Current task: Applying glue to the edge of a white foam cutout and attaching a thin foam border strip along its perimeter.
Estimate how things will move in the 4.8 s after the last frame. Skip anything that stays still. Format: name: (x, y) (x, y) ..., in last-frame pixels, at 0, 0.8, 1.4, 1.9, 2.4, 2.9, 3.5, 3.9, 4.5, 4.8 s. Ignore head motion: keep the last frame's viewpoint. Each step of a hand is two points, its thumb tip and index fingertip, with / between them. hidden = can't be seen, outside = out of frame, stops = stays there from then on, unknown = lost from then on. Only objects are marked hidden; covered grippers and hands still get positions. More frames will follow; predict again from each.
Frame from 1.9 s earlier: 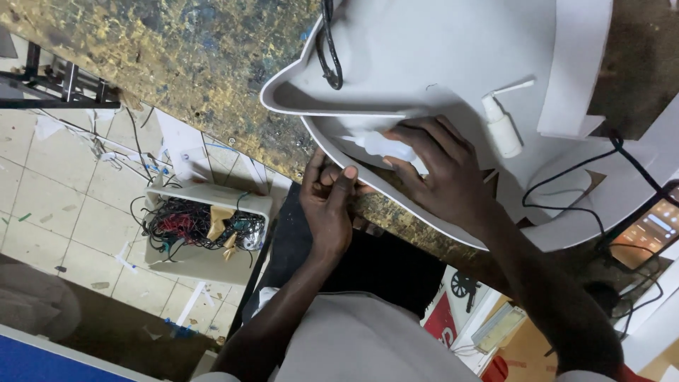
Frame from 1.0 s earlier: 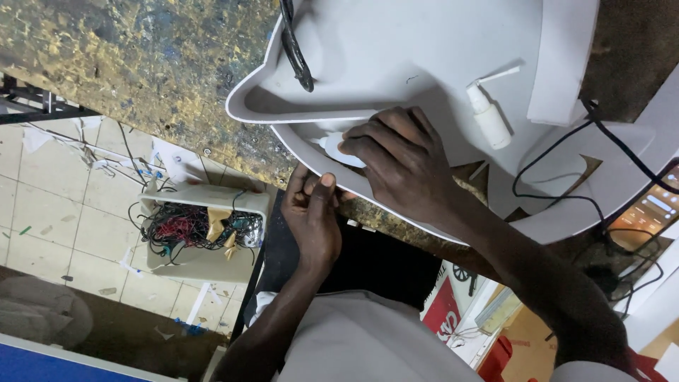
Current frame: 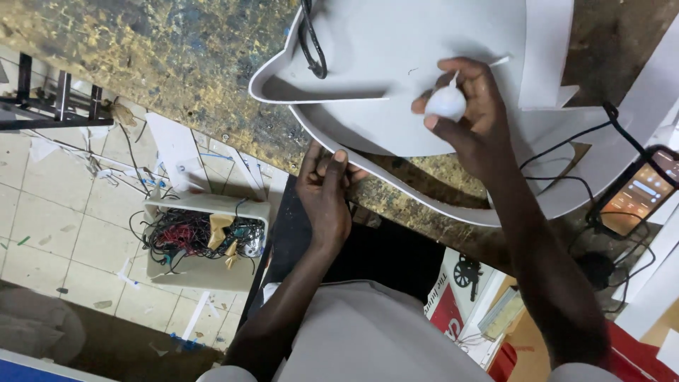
small translucent glue bottle: (446, 103) (417, 54) stops
white spray bottle with long nozzle: (496, 63) (476, 101) (390, 144) (400, 141) (399, 146) (401, 126) (492, 93) stops
white fish-shaped foam cutout: (430, 64) (436, 72) (453, 71) (452, 71) (452, 73) (452, 72) (443, 85) (444, 82) (438, 81) (436, 82)
long white foam border strip: (435, 206) (444, 214) (436, 209) (435, 211) (436, 213) (441, 215) (383, 182) (488, 199) stops
right hand: (423, 119)/(437, 80) (457, 106)/(475, 81) (389, 106)/(373, 122) (411, 111)/(392, 135) (397, 124)/(381, 147) (403, 121)/(400, 134) (379, 190)/(369, 167) (385, 175)/(372, 160) (388, 171)/(372, 157) (381, 171)/(367, 159)

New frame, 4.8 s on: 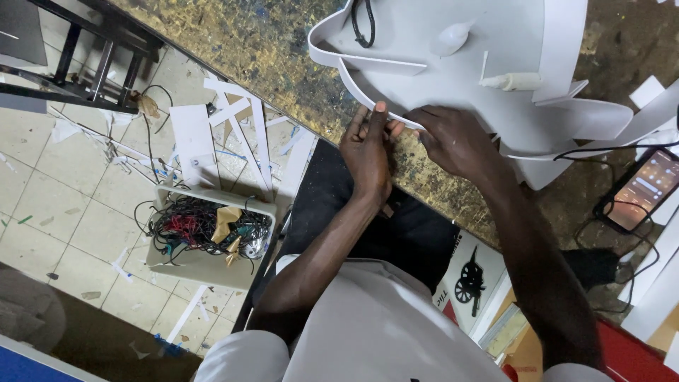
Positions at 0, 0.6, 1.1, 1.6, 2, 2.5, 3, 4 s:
small translucent glue bottle: (452, 38) (452, 38) (452, 38) (452, 38) (452, 38) (452, 38) (452, 38) (457, 65)
white fish-shaped foam cutout: (474, 49) (475, 49) (475, 50) (478, 50) (486, 50) (492, 51) (502, 59) (489, 34)
long white foam border strip: (518, 157) (518, 156) (518, 156) (520, 155) (545, 158) (505, 163) (486, 182) (468, 168)
left hand: (382, 105)/(368, 103) (396, 111)/(374, 110) (394, 112)/(373, 110) (396, 110)/(376, 108) (392, 111)/(383, 108) (394, 105)/(392, 109) (393, 64)/(395, 70) (387, 60)/(377, 59)
right hand: (416, 131)/(404, 120) (416, 130)/(408, 121) (414, 130)/(406, 121) (412, 132)/(406, 121) (449, 130)/(444, 115) (567, 100)/(602, 64) (543, 134)/(536, 116) (445, 67)/(446, 52)

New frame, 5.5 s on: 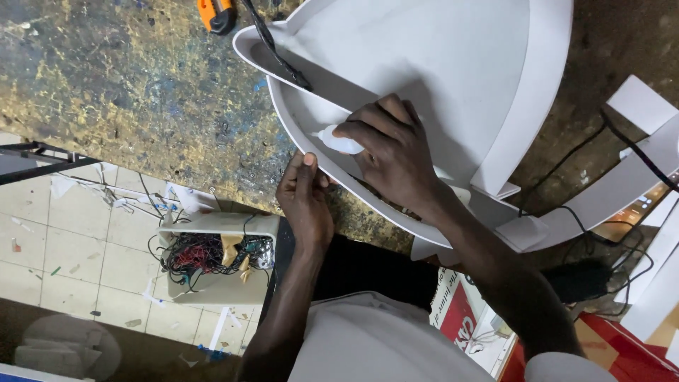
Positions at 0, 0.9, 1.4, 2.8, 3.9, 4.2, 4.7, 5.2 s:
small translucent glue bottle: (342, 139) (344, 142) (426, 117) (406, 102) stops
white spray bottle with long nozzle: (461, 226) (461, 226) (461, 226) (461, 226) (438, 226) (434, 226) (404, 199) (384, 188)
white fish-shaped foam cutout: (430, 90) (430, 90) (422, 110) (396, 147) (418, 141) (426, 134) (430, 122) (425, 114)
long white foam border strip: (414, 226) (416, 230) (434, 253) (335, 200) (388, 238) (439, 249) (436, 247) (429, 237)
left hand: (310, 158)/(307, 143) (312, 157)/(307, 143) (310, 161)/(311, 144) (311, 181)/(308, 160) (320, 171)/(316, 156) (318, 168)/(319, 153) stops
right hand: (341, 138)/(336, 136) (339, 144)/(337, 139) (406, 137)/(414, 102) (335, 216)/(305, 182) (353, 221)/(340, 185) (430, 212)/(427, 184) (390, 180)/(402, 155) (387, 136)/(359, 167)

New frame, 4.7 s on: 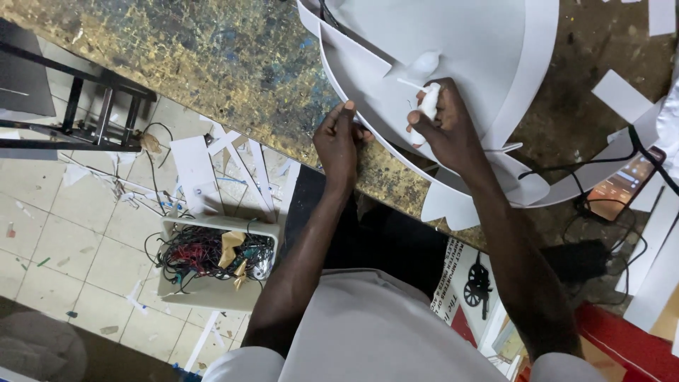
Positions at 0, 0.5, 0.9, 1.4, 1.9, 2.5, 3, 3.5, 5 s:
white spray bottle with long nozzle: (424, 114) (404, 108) (403, 101) (410, 101) (452, 109) stops
white fish-shaped foam cutout: (446, 70) (441, 67) (441, 63) (443, 63) (444, 66) (441, 78) (438, 77) (435, 83) (443, 82)
long white foam border strip: (446, 189) (439, 180) (441, 181) (447, 183) (448, 185) (484, 205) (482, 203) (478, 206) (426, 176)
left hand: (349, 104)/(349, 102) (349, 105)/(349, 101) (348, 108)/(347, 102) (348, 107)/(349, 101) (350, 105)/(352, 101) (348, 104)/(343, 101) (346, 104)/(326, 81) (335, 144)/(349, 131) (382, 131)/(365, 125)
right hand: (411, 112)/(420, 98) (411, 69)/(383, 108) (395, 55)/(387, 102) (404, 90)/(411, 107) (437, 102)/(442, 97) (368, 126)/(353, 103) (371, 131)/(357, 112) (369, 136)/(354, 114) (408, 146)/(396, 133)

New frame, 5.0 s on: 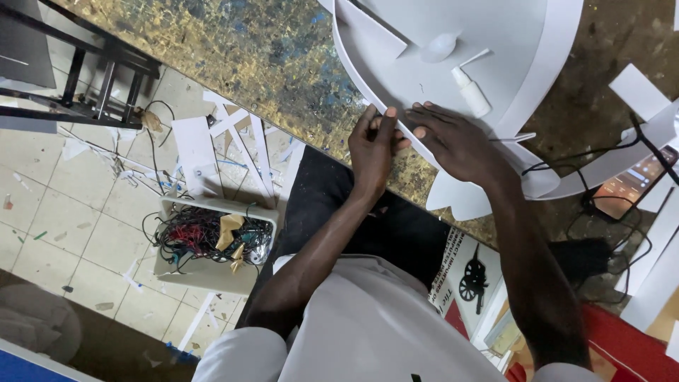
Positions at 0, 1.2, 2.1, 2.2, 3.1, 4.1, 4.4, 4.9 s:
small translucent glue bottle: (439, 47) (439, 47) (439, 47) (439, 47) (448, 71) (401, 63) (396, 55) (436, 75)
white fish-shaped foam cutout: (458, 64) (454, 59) (455, 60) (457, 55) (460, 32) (457, 39) (455, 40) (453, 43)
long white foam border strip: (433, 162) (444, 158) (443, 156) (447, 155) (472, 160) (451, 153) (449, 154) (477, 163)
left hand: (391, 112)/(373, 108) (385, 109)/(366, 100) (387, 110)/(361, 98) (387, 110)/(362, 99) (390, 105)/(373, 91) (384, 111)/(369, 102) (382, 116)/(371, 105) (382, 114)/(374, 105)
right hand: (418, 129)/(405, 116) (380, 97)/(366, 82) (382, 95)/(367, 84) (391, 96)/(377, 84) (439, 79)/(447, 53) (409, 62)/(401, 53) (406, 57)/(397, 47) (431, 81)/(434, 68)

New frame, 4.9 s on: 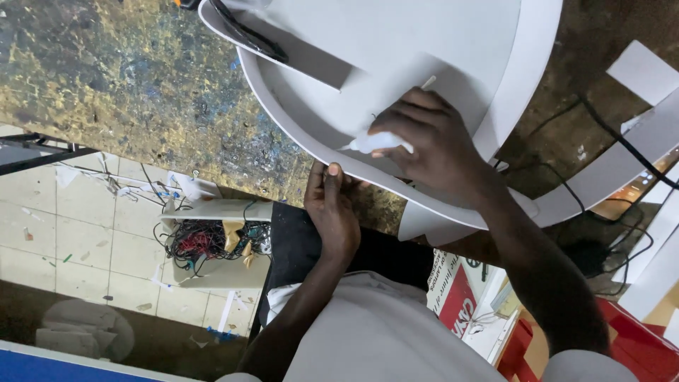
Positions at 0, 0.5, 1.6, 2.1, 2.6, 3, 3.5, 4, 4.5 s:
small translucent glue bottle: (377, 142) (385, 90) (395, 106) stops
white fish-shaped foam cutout: (403, 69) (398, 94) (405, 108) (419, 129) (432, 132) (420, 125) (430, 123) (432, 118) (425, 124)
long white foam border strip: (446, 210) (446, 227) (464, 235) (450, 262) (413, 272) (399, 257) (404, 263) (408, 259) (398, 263)
left hand: (333, 169)/(327, 149) (332, 174)/(340, 165) (332, 173)/(340, 159) (326, 157)/(340, 158) (323, 132)/(332, 130) (325, 146)/(322, 132) (331, 156)/(324, 139) (332, 153)/(332, 136) (329, 157)/(325, 139)
right hand: (373, 148)/(373, 134) (377, 104)/(381, 83) (472, 164)/(459, 153) (460, 193)/(444, 191) (352, 203)/(342, 177) (345, 174)/(330, 148) (346, 177)/(330, 153) (341, 168)/(330, 131) (340, 170)/(328, 133)

